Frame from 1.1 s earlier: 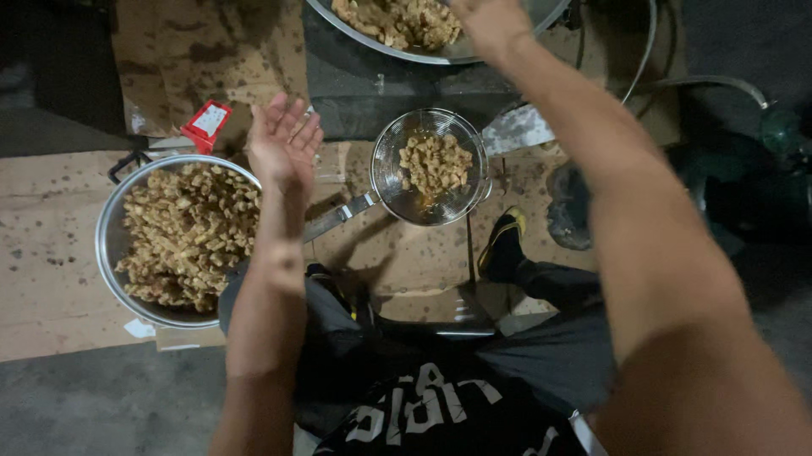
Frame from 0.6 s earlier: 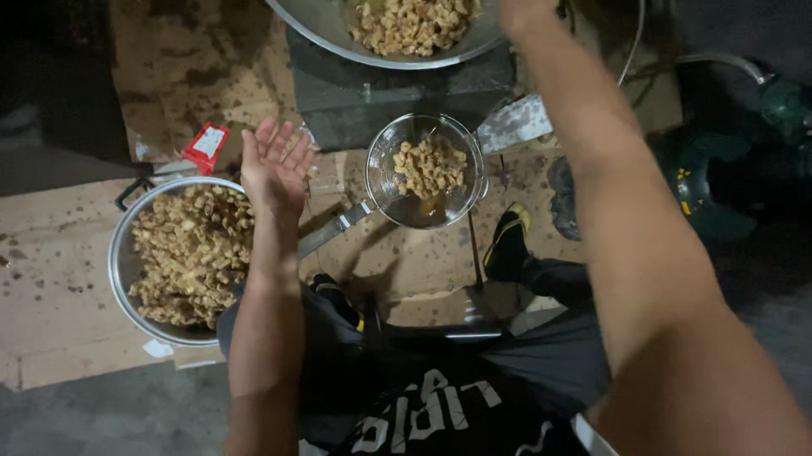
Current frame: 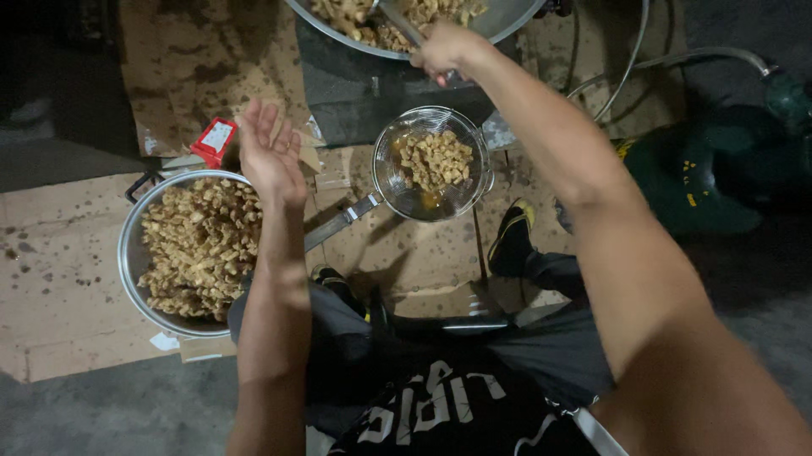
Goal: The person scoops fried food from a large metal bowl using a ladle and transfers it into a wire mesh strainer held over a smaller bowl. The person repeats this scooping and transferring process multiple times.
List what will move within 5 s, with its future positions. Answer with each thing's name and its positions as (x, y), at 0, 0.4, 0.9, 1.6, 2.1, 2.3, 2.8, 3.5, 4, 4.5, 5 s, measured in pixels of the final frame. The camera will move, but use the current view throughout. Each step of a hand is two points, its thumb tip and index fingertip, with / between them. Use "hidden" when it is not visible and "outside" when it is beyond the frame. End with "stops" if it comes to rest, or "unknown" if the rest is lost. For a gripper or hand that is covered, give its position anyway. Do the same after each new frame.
long-handled metal ladle: (395, 18) (389, 3) (509, 91) (482, 183) (493, 178) (510, 175) (453, 109) (364, 4) (388, 6) (511, 113) (494, 184)
left hand: (239, 121)/(253, 101) (234, 120)/(248, 100) (251, 117)/(264, 97) (257, 121)/(270, 104) (270, 121)/(287, 104) (270, 129)/(286, 111) (256, 123)/(271, 103) (225, 138)/(246, 113) (230, 129)/(251, 107) (251, 123)/(265, 99) (251, 124)/(266, 102)
right hand: (410, 64)/(419, 63) (405, 21)/(400, 31) (563, 155)/(549, 146) (503, 252)/(506, 225) (517, 258)/(520, 230) (566, 259)/(549, 246) outside (349, 7)/(356, 26) outside/(400, 12) (554, 162)/(560, 172) (516, 254)/(515, 240)

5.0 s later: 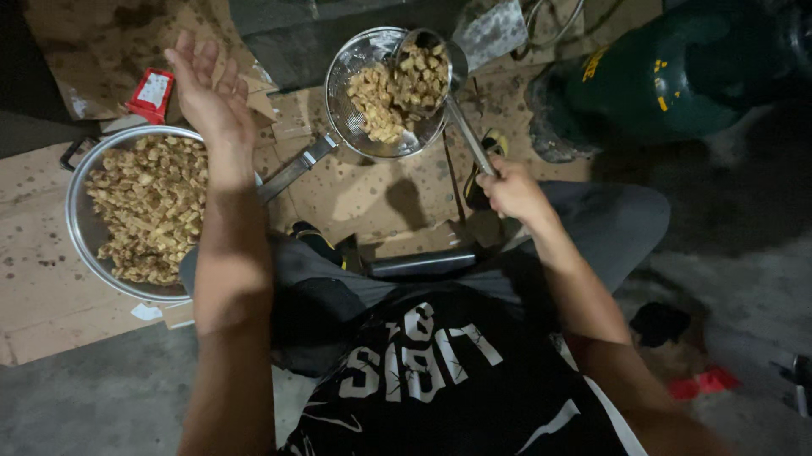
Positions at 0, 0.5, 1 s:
long-handled metal ladle: (452, 105) (439, 97) (445, 88)
right hand: (480, 178)/(479, 165) (474, 181)/(478, 146) (475, 179)/(483, 143)

